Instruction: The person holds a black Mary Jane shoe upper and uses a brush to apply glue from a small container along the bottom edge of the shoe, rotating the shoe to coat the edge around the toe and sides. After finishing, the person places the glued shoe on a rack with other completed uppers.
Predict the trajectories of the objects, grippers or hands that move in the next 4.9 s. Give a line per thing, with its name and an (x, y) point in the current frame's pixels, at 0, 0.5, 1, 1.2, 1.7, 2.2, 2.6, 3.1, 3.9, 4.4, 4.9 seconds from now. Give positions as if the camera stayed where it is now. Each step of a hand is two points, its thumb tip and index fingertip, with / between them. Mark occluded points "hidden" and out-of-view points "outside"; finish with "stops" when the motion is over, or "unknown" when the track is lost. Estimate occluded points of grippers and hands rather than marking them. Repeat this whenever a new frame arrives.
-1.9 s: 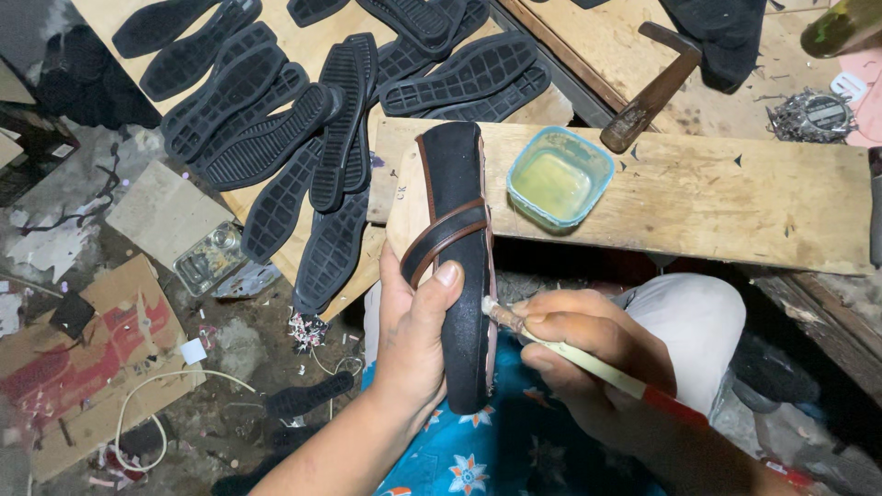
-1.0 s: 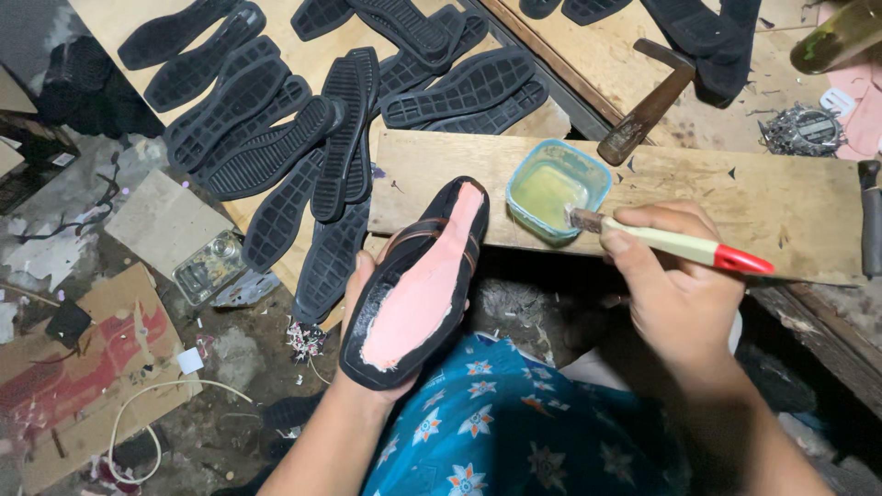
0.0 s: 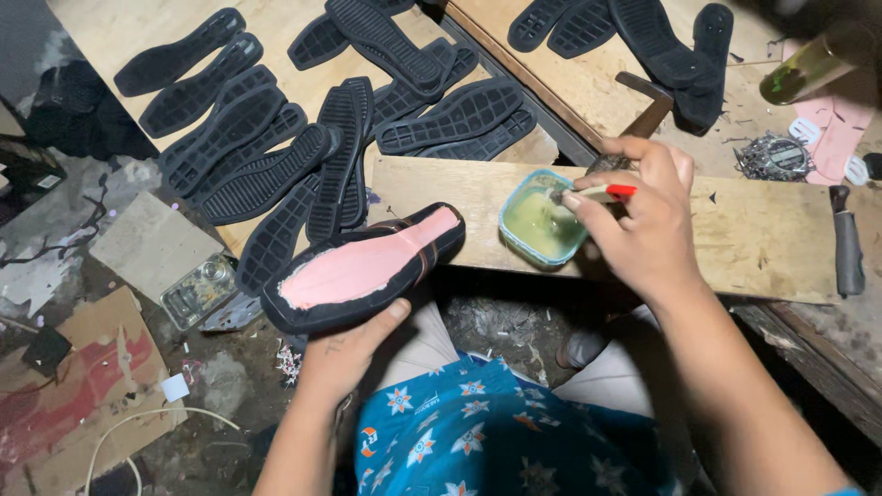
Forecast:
black Mary Jane shoe upper: (362, 270) (379, 281) (450, 273) (457, 273) (466, 281) (460, 272) (450, 271) (455, 274) (446, 277) (445, 282) (441, 283)
glue brush with red-tipped cream handle: (593, 194) (630, 250) (622, 302) (604, 373) (629, 333) (613, 368) (606, 406) (612, 383) (601, 428) (596, 431) (587, 436)
left hand: (407, 307)/(398, 283) (417, 321)/(335, 254) (476, 317)/(439, 278) (482, 327)/(448, 289) (494, 333)/(466, 305) (492, 334)/(465, 291) (481, 325)/(452, 278) (486, 331)/(458, 281) (479, 324)/(451, 267) (476, 319)/(442, 262) (475, 316)/(437, 260)
right hand: (576, 207)/(583, 194) (623, 251)/(624, 241) (612, 310)/(599, 288) (559, 367)/(567, 342) (581, 338)/(590, 313) (566, 370)/(574, 341) (554, 407)/(570, 373) (558, 378)/(575, 348) (549, 431)/(568, 392) (546, 418)/(560, 394) (538, 431)/(550, 407)

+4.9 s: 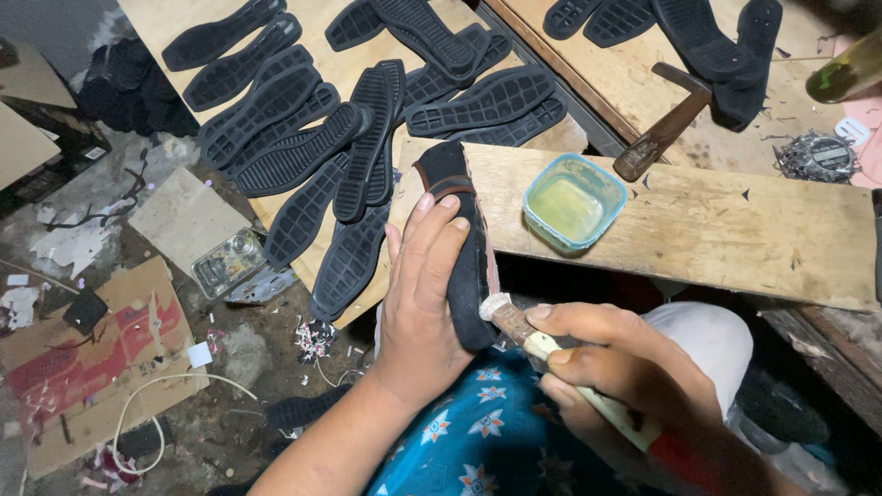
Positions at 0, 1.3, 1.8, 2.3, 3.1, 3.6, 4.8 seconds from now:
black Mary Jane shoe upper: (464, 248) (492, 330) (484, 318) (482, 311) (476, 290) (513, 309) (510, 304)
glue brush with red-tipped cream handle: (599, 397) (635, 398) (628, 394) (651, 334) (640, 204) (667, 297) (673, 325)
left hand: (495, 284)/(463, 222) (531, 384)/(488, 269) (525, 369)/(489, 265) (514, 363)/(476, 259) (497, 349)/(457, 229) (534, 379)/(512, 247) (531, 374)/(510, 243)
right hand: (551, 391)/(565, 366) (577, 391)/(603, 357) (574, 385)/(593, 361) (588, 308)/(604, 292) (630, 210)/(634, 199) (641, 308)/(642, 280) (625, 327)/(625, 305)

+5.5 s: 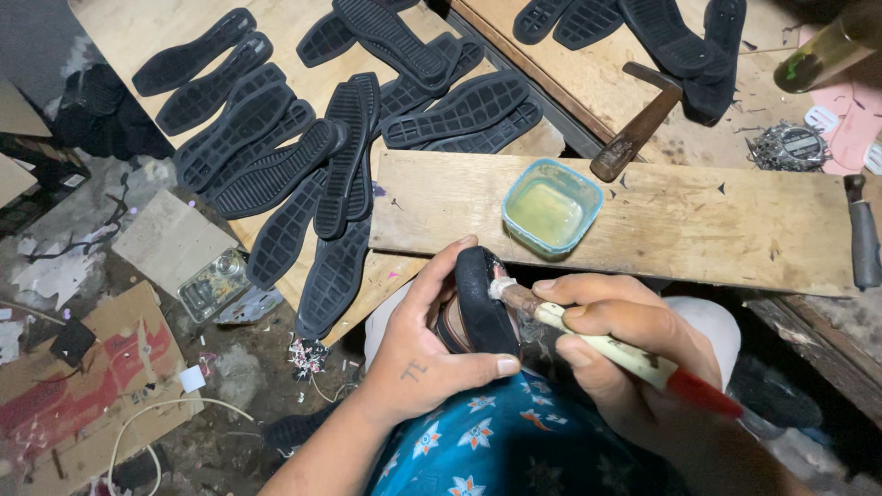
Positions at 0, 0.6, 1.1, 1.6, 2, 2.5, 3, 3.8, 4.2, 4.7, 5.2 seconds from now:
black Mary Jane shoe upper: (480, 306) (471, 296) (471, 298) (471, 296) (469, 295) (469, 317) (423, 373) (479, 313) (487, 310) stops
glue brush with red-tipped cream handle: (616, 351) (594, 354) (578, 327) (579, 328) (581, 333) (618, 241) (566, 188) (676, 209) (656, 242) (665, 229) (643, 247)
left hand: (509, 369)/(473, 245) (500, 354)/(455, 232) (498, 351)/(458, 232) (492, 339)/(453, 228) (485, 331)/(447, 226) (399, 270)/(416, 233) (370, 305)/(446, 292) (446, 321)/(468, 242) (472, 333)/(476, 240) (476, 344)/(477, 245) (472, 332)/(474, 242)
right hand: (570, 343)/(583, 313) (554, 350)/(560, 321) (538, 326)/(551, 296) (541, 329)/(547, 301) (546, 335)/(547, 306) (586, 249)/(586, 237) (547, 202)/(557, 191) (679, 208)/(663, 199) (627, 237)/(630, 221) (631, 233)/(636, 208) (607, 253)/(615, 229)

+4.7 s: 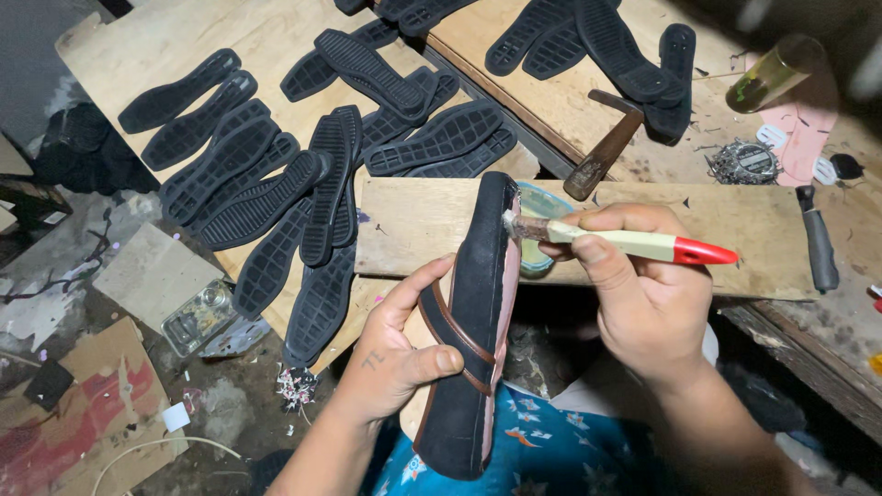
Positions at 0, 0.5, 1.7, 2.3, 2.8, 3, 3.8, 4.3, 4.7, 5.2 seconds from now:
black Mary Jane shoe upper: (466, 327) (463, 323) (460, 317) (457, 315) (455, 311) (451, 310) (421, 315) (467, 334) (463, 325) (456, 317)
glue brush with red-tipped cream handle: (620, 242) (603, 260) (579, 304) (583, 325) (563, 346) (567, 350) (586, 250) (581, 302) (580, 325) (571, 352)
left hand: (454, 358)/(455, 265) (450, 347)/(452, 262) (440, 318)/(445, 254) (432, 311)/(443, 252) (428, 301)/(438, 252) (418, 298)/(433, 260) (382, 321)/(409, 277) (437, 344)/(447, 284) (435, 336)/(437, 277) (430, 326)/(427, 274)
right hand: (591, 248)/(594, 225) (571, 267)/(577, 244) (551, 315)/(550, 292) (553, 334)/(557, 312) (527, 353)/(535, 325) (538, 357)/(541, 338) (570, 252)/(559, 258) (555, 323)/(554, 295) (542, 333)/(555, 310) (524, 363)/(535, 334)

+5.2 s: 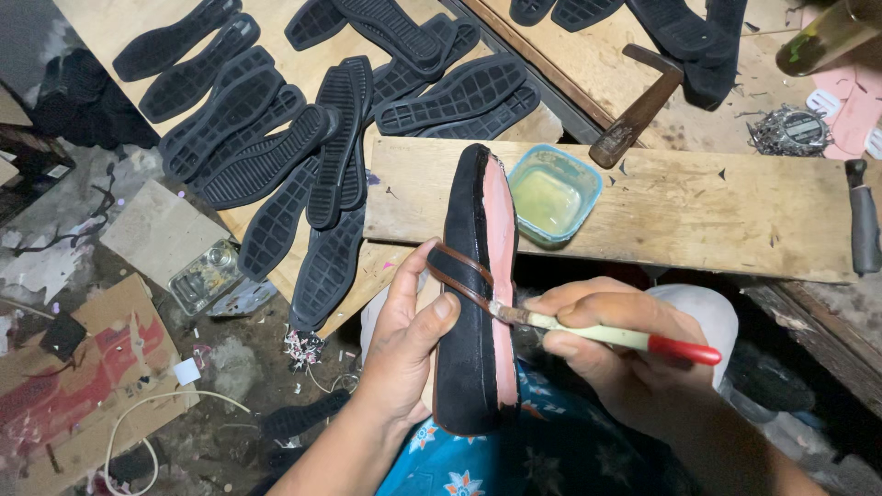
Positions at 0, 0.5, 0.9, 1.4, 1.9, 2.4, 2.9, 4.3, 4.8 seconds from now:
black Mary Jane shoe upper: (475, 289) (475, 282) (476, 281) (474, 281) (475, 282) (473, 281) (455, 270) (492, 271) (476, 258)
glue brush with red-tipped cream handle: (606, 333) (584, 360) (594, 353) (621, 334) (614, 351) (569, 368) (570, 361) (621, 284) (620, 347)
left hand: (449, 298)/(445, 242) (452, 299)/(432, 240) (449, 294)/(435, 237) (452, 292)/(436, 239) (454, 298)/(436, 239) (445, 285)/(434, 238) (439, 285)/(412, 247) (462, 302)/(459, 235) (459, 299)/(437, 229)
right hand: (551, 342)/(567, 312) (534, 355)/(562, 324) (542, 349)/(571, 319) (567, 342)/(585, 321) (559, 347)/(583, 325) (522, 359)/(545, 342) (534, 355)/(541, 331) (583, 305)/(583, 277) (562, 342)/(586, 312)

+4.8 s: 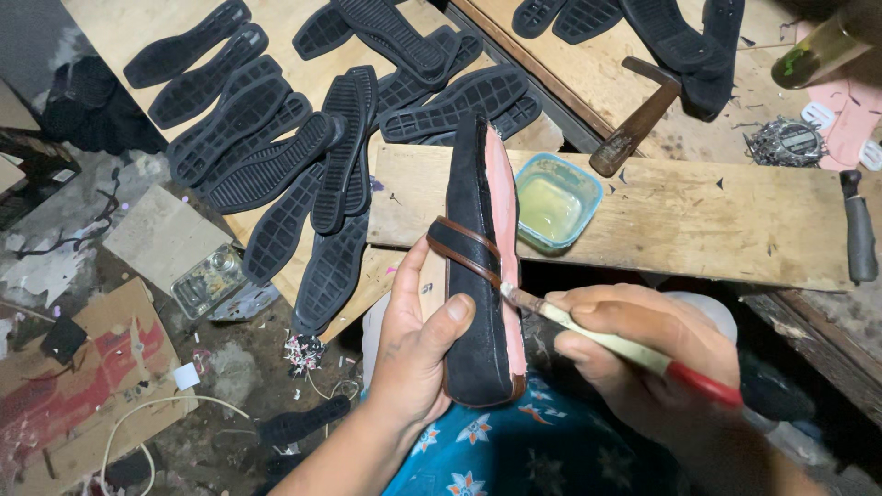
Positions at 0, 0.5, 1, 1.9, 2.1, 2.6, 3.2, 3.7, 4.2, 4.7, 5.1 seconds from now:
black Mary Jane shoe upper: (480, 262) (466, 253) (460, 244) (466, 250) (474, 252) (465, 248) (471, 255) (468, 251) stops
glue brush with red-tipped cream handle: (620, 347) (571, 369) (571, 370) (606, 378) (585, 363) (582, 373) (591, 361) (588, 367) (588, 384) (586, 398) (587, 370)
left hand: (463, 301)/(441, 234) (466, 305)/(423, 233) (466, 306)/(414, 229) (459, 292)/(430, 227) (468, 299)/(434, 230) (457, 292)/(427, 226) (462, 295)/(440, 228) (458, 288)/(436, 228) (449, 278)/(433, 225) stops
right hand: (563, 343)/(587, 313) (520, 357)/(548, 332) (524, 364)/(548, 335) (553, 371)/(569, 340) (540, 358)/(561, 332) (532, 370)/(550, 339) (543, 359)/(560, 327) (546, 371)/(554, 340) (542, 389)/(555, 358) (540, 399)/(552, 364) (549, 378)/(556, 355)

